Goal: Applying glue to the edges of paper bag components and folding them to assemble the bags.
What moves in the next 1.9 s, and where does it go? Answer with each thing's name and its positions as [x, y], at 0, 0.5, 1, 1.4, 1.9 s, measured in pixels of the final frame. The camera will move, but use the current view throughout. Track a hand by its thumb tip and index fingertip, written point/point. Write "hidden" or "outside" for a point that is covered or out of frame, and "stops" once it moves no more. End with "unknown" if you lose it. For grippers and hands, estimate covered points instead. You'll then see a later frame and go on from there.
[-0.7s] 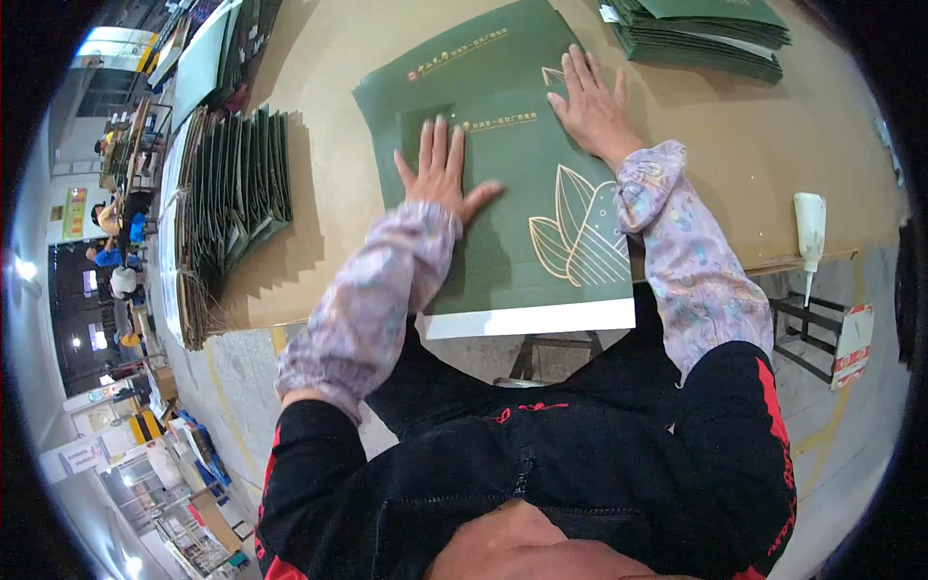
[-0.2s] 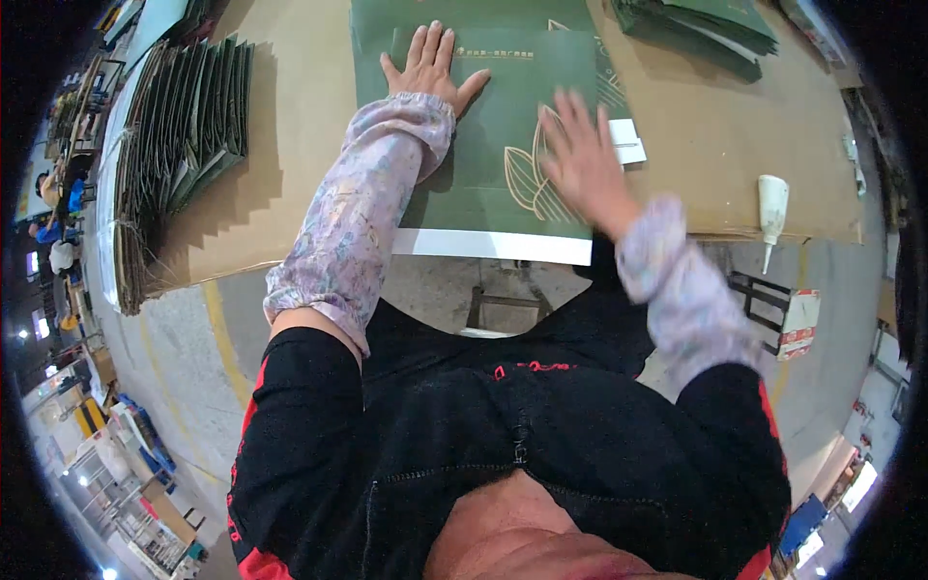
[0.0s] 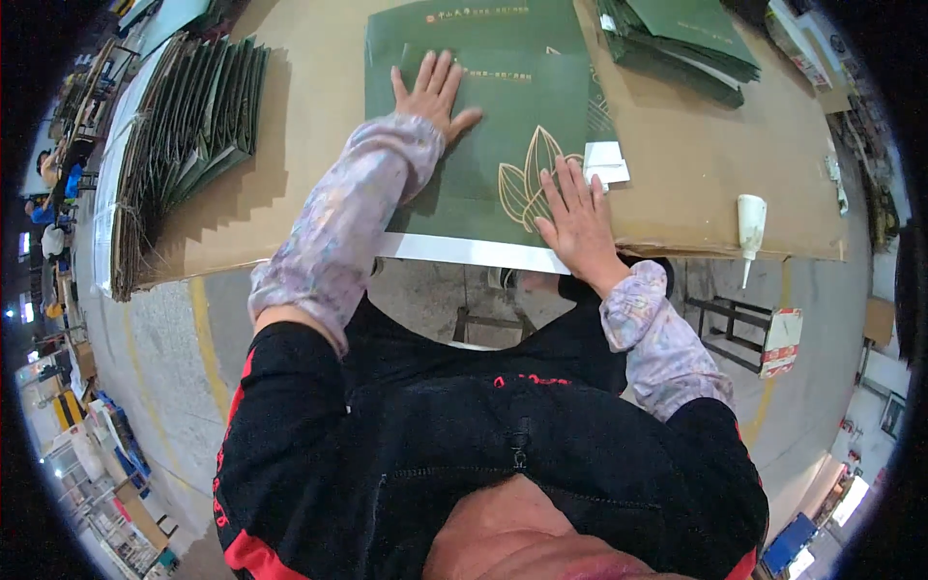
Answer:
green paper bag with gold leaf print and white edge: [486, 157] [485, 154] [500, 184] stops
left hand: [474, 117]/[454, 68] [420, 256]/[426, 207] [409, 395]/[394, 361] [395, 373]/[376, 344] [396, 360]/[382, 337]
right hand: [541, 221]/[547, 173] [551, 226]/[552, 179] [591, 365]/[579, 345] [586, 377]/[599, 348] [583, 396]/[584, 383]

